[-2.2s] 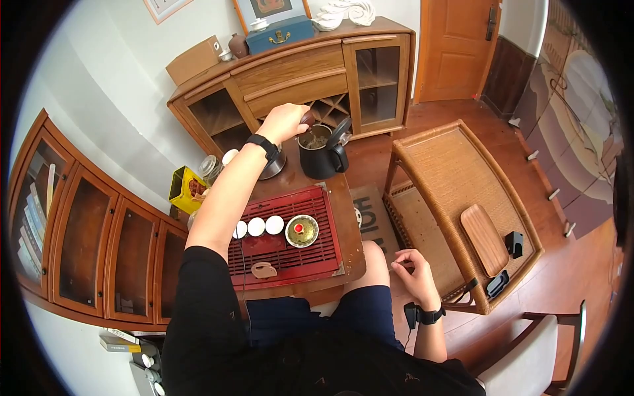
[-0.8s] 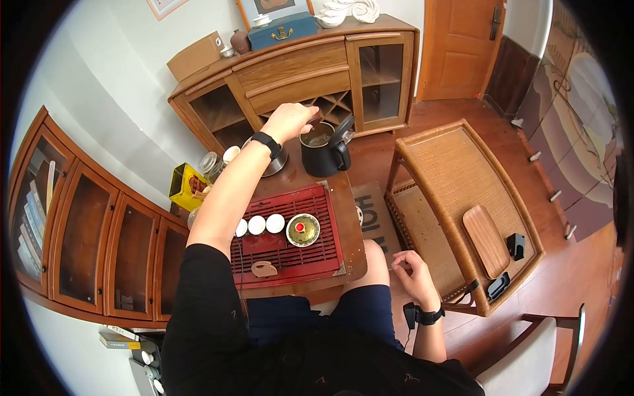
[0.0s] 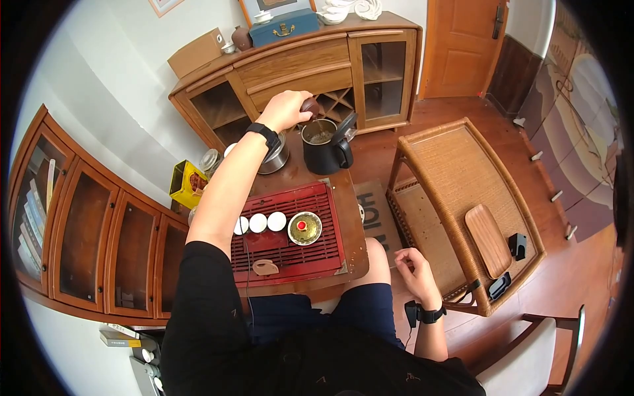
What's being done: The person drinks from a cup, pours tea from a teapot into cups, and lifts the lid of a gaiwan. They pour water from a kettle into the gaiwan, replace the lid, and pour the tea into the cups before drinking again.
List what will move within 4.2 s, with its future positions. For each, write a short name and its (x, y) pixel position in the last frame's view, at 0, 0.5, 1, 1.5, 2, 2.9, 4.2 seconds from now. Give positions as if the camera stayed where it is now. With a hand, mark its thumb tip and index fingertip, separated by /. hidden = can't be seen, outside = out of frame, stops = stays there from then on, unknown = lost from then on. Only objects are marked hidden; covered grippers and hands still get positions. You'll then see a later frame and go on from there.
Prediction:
left hand: (309, 115)/(310, 97) (303, 107)/(298, 89) (302, 107)/(294, 90) (303, 111)/(297, 93) (305, 116)/(306, 98) (304, 113)/(308, 94) (306, 110)/(307, 92)

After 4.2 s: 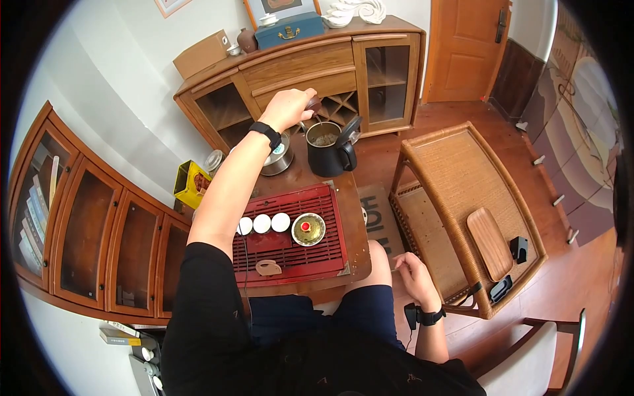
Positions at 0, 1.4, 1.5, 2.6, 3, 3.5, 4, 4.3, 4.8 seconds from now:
right hand: (400, 265)/(399, 265) (397, 270)/(399, 266) (396, 270)/(399, 267) (398, 270)/(398, 267) (396, 271)/(397, 268) (391, 271)/(391, 269) stops

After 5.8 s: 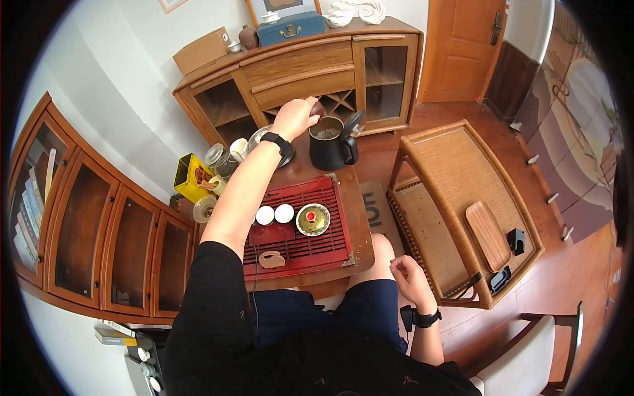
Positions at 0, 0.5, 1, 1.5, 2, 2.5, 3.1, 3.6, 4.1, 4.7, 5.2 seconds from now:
brown clay teapot: (317, 109) (318, 108) (308, 109) (228, 164) (208, 246) (217, 254) (225, 255) stops
left hand: (318, 118)/(315, 105) (320, 114)/(316, 102) (309, 108)/(299, 96) (221, 163)/(214, 150) (197, 249)/(194, 237) (203, 256)/(205, 248) (211, 256)/(213, 250) stops
right hand: (394, 269)/(394, 267) (390, 269)/(390, 265) (387, 270)/(387, 266) (368, 276)/(369, 272) (356, 277)/(356, 273) (353, 267)/(355, 265) (348, 264)/(351, 258) stops

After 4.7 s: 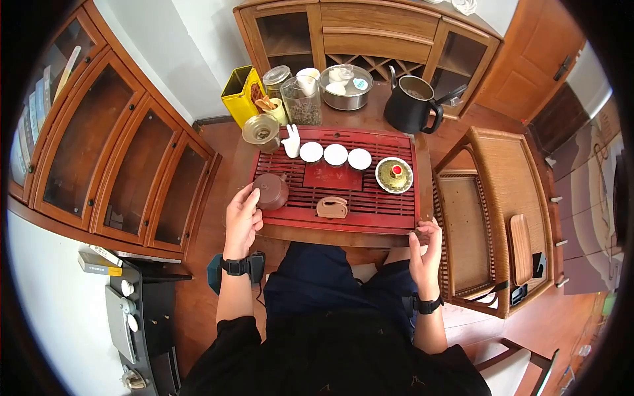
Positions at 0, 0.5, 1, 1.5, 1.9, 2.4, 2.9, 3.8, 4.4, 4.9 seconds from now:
left hand: (256, 189)/(257, 183) (256, 190)/(257, 184) (251, 191)/(255, 185) (249, 191)/(256, 186) (250, 192)/(257, 187) (249, 193)/(257, 186) (249, 193)/(256, 186) (245, 198)/(253, 185) (213, 205)/(222, 193) (210, 208)/(222, 208)

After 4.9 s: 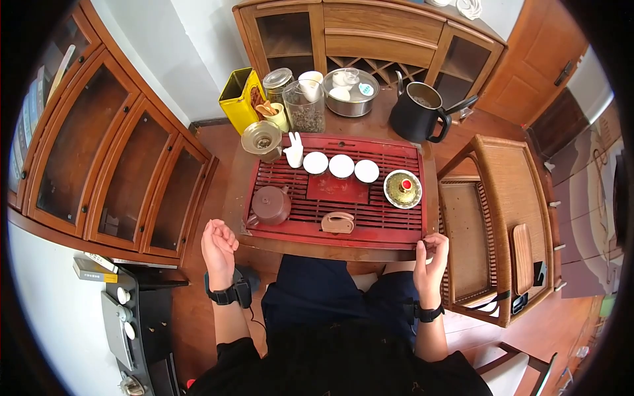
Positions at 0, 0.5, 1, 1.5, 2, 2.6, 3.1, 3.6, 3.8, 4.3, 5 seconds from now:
left hand: (208, 222)/(221, 222) (237, 238)/(240, 254) (296, 244)/(290, 249) (298, 242)/(295, 248) (299, 238)/(296, 247) (299, 236)/(295, 247) stops
right hand: (421, 243)/(427, 241) (421, 242)/(427, 240) (420, 243)/(428, 240) (419, 244)/(427, 241) (419, 245)/(428, 241) (420, 245)/(428, 241) (419, 244)/(427, 240) (419, 244)/(427, 240) (419, 244)/(427, 240) (425, 241)/(432, 236) (407, 196)/(411, 180)

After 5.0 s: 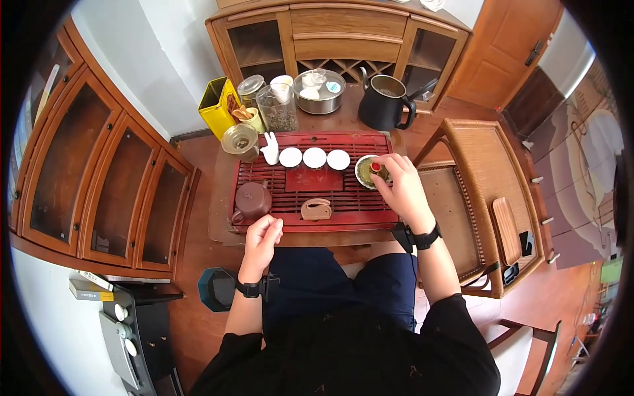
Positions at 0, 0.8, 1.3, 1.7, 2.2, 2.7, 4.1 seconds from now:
black hinged kettle lid: (423, 89) (423, 89) (423, 89) (423, 89) (423, 89) (384, 86) (385, 86)
right hand: (377, 176)/(378, 161) (379, 168)/(378, 157) (380, 169)/(380, 160) (380, 167)/(383, 154) (428, 90)/(436, 87) (384, 80)/(386, 74) (363, 189)/(376, 165)

